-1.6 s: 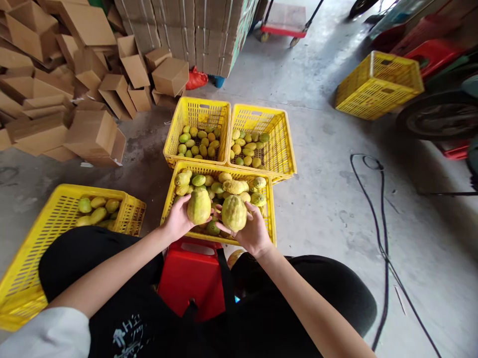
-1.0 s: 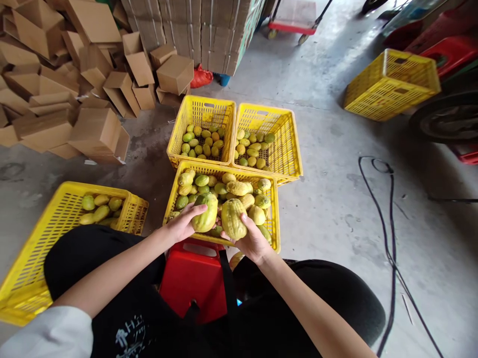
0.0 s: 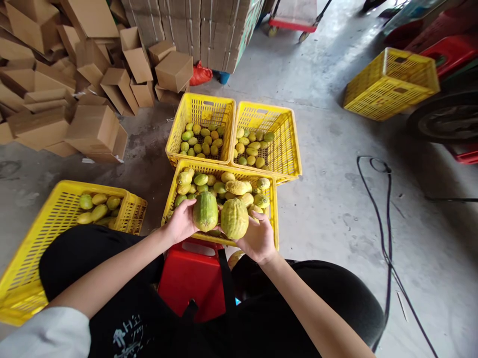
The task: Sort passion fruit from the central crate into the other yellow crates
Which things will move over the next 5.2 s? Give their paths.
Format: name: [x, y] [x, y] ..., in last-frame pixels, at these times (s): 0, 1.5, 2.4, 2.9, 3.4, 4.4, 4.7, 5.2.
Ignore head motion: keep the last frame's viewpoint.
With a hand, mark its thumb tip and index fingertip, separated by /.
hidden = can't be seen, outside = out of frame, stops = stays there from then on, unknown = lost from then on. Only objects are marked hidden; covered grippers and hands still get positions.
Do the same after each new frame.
ridged yellow-green fruit: [205, 212] [200, 207] [202, 212] [198, 214] [196, 212] [196, 209] [199, 204] [198, 212]
large bumpy yellow-green fruit: [235, 219] [239, 217] [247, 213] [242, 221] [250, 220] [245, 214] [241, 211] [244, 215]
right hand: [250, 209]/[232, 206] [251, 203]/[234, 202] [256, 203]/[242, 200] [250, 205]/[238, 204] [258, 206]/[243, 203] [253, 201]/[238, 201] [253, 202]/[240, 199] [254, 202]/[242, 200]

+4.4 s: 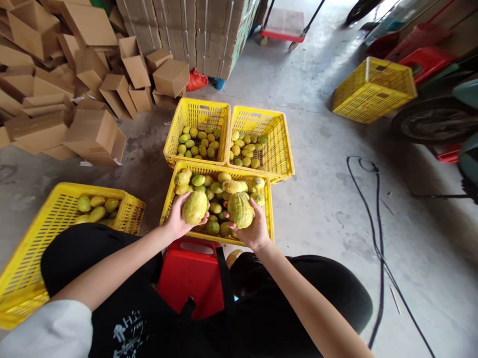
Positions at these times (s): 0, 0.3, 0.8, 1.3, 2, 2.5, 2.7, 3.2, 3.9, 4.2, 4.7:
ridged yellow-green fruit: [194, 207] [197, 202] [196, 209] [197, 208] [200, 212] [200, 211] [204, 209] [200, 209] stops
large bumpy yellow-green fruit: [240, 210] [237, 207] [240, 211] [240, 212] [233, 208] [235, 209] [237, 207] [230, 212] stops
right hand: [248, 197]/[234, 198] [247, 198]/[236, 196] [248, 199]/[238, 197] [243, 202]/[237, 197] [242, 203]/[234, 195] [242, 200]/[232, 196] [246, 202]/[234, 196] [236, 204]/[227, 200] [239, 199]/[228, 199] [243, 202]/[231, 199] [237, 201]/[229, 200]

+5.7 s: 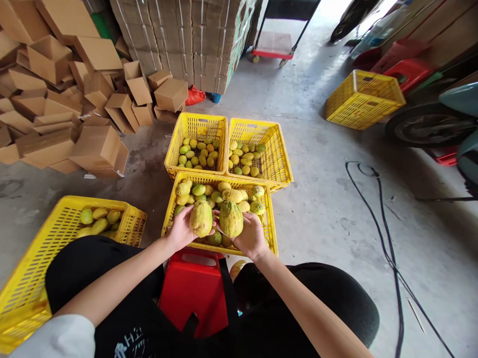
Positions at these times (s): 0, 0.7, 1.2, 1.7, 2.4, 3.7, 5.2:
large bumpy yellow-green fruit: [232, 219] [234, 218] [234, 222] [233, 216] [238, 213] [242, 217] [246, 217]
right hand: [241, 211]/[229, 209] [242, 210]/[230, 206] [238, 213]/[230, 210] [244, 208]/[235, 205] [248, 207]/[237, 202] [250, 206]/[238, 206] [252, 204]/[241, 204]

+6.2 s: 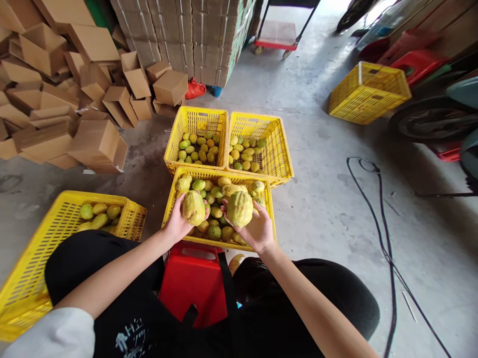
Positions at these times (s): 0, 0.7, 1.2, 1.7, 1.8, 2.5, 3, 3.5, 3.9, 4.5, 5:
large bumpy yellow-green fruit: [240, 208] [241, 211] [244, 211] [239, 207] [239, 207] [235, 213] [235, 215] [239, 216] [234, 215] [229, 212] [225, 212]
left hand: [187, 193]/[199, 194] [190, 195]/[198, 198] [191, 195]/[202, 199] [187, 195]/[198, 196] [188, 194]/[201, 195] [192, 192]/[199, 196] [188, 199]/[201, 200] [186, 196]/[197, 200] [192, 201]/[203, 198] [192, 192]/[206, 192] [202, 197]/[206, 195]
right hand: [252, 198]/[237, 196] [253, 198]/[236, 197] [251, 200]/[240, 198] [249, 203]/[237, 198] [249, 203]/[239, 198] [245, 206]/[235, 198] [240, 203]/[228, 206] [243, 203]/[231, 203] [241, 202]/[229, 197] [233, 196]/[223, 193] [226, 200]/[219, 198]

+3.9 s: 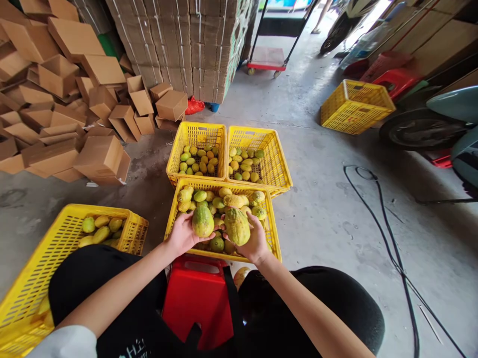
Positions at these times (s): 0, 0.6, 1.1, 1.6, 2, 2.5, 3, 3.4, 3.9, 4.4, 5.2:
ridged yellow-green fruit: [202, 221] [200, 216] [202, 221] [188, 236] [189, 240] [227, 188] hidden hidden hidden hidden hidden
large bumpy yellow-green fruit: [237, 226] [232, 223] [228, 222] [221, 237] [209, 148] hidden hidden hidden hidden hidden hidden
left hand: [195, 212]/[205, 209] [196, 203]/[209, 203] [205, 208]/[208, 206] [188, 221]/[185, 224] [190, 227]/[188, 231] [218, 183]/[226, 189] [188, 240]/[186, 230] [181, 239]/[183, 228] [182, 234]/[183, 229] [181, 239]/[183, 228] [182, 239]/[183, 230]
right hand: [243, 212]/[231, 208] [235, 206]/[225, 204] [229, 211]/[222, 209] [219, 223]/[221, 223] [225, 203]/[220, 197] [250, 218]/[250, 215] [249, 225]/[248, 224] [252, 239]/[249, 234] [270, 242]/[275, 244] [267, 242]/[282, 239] [258, 243]/[268, 246]

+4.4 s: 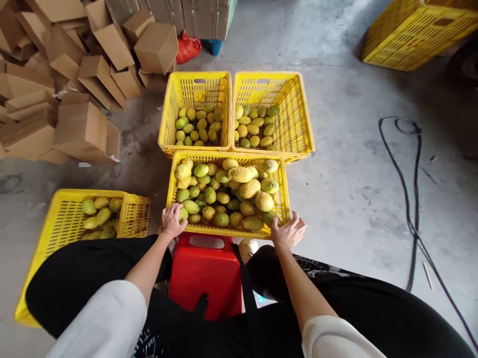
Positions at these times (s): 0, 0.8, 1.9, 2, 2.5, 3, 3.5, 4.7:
smooth green fruit: [270, 218] [272, 219] [276, 205] [274, 199] [318, 212] [255, 277] [254, 207] [240, 234]
wrinkled light green fruit: [182, 214] [182, 213] [184, 213] [182, 213] [213, 201] [198, 199] [203, 188] hidden
yellow plastic crate full of fruit: [227, 193] [227, 193] [229, 196] [227, 196] [225, 205] stops
left hand: [183, 218]/[184, 206] [184, 218]/[184, 209] [184, 224]/[184, 202] [183, 224]/[185, 205] [209, 218]/[205, 185] [186, 179]/[207, 186] [187, 174]/[208, 176] unknown
right hand: [276, 216]/[293, 211] [265, 217]/[276, 218] [268, 196]/[277, 198] [273, 188]/[274, 194] [309, 182]/[292, 166] [252, 194]/[231, 196] [265, 172]/[253, 171] [240, 181]/[235, 186]

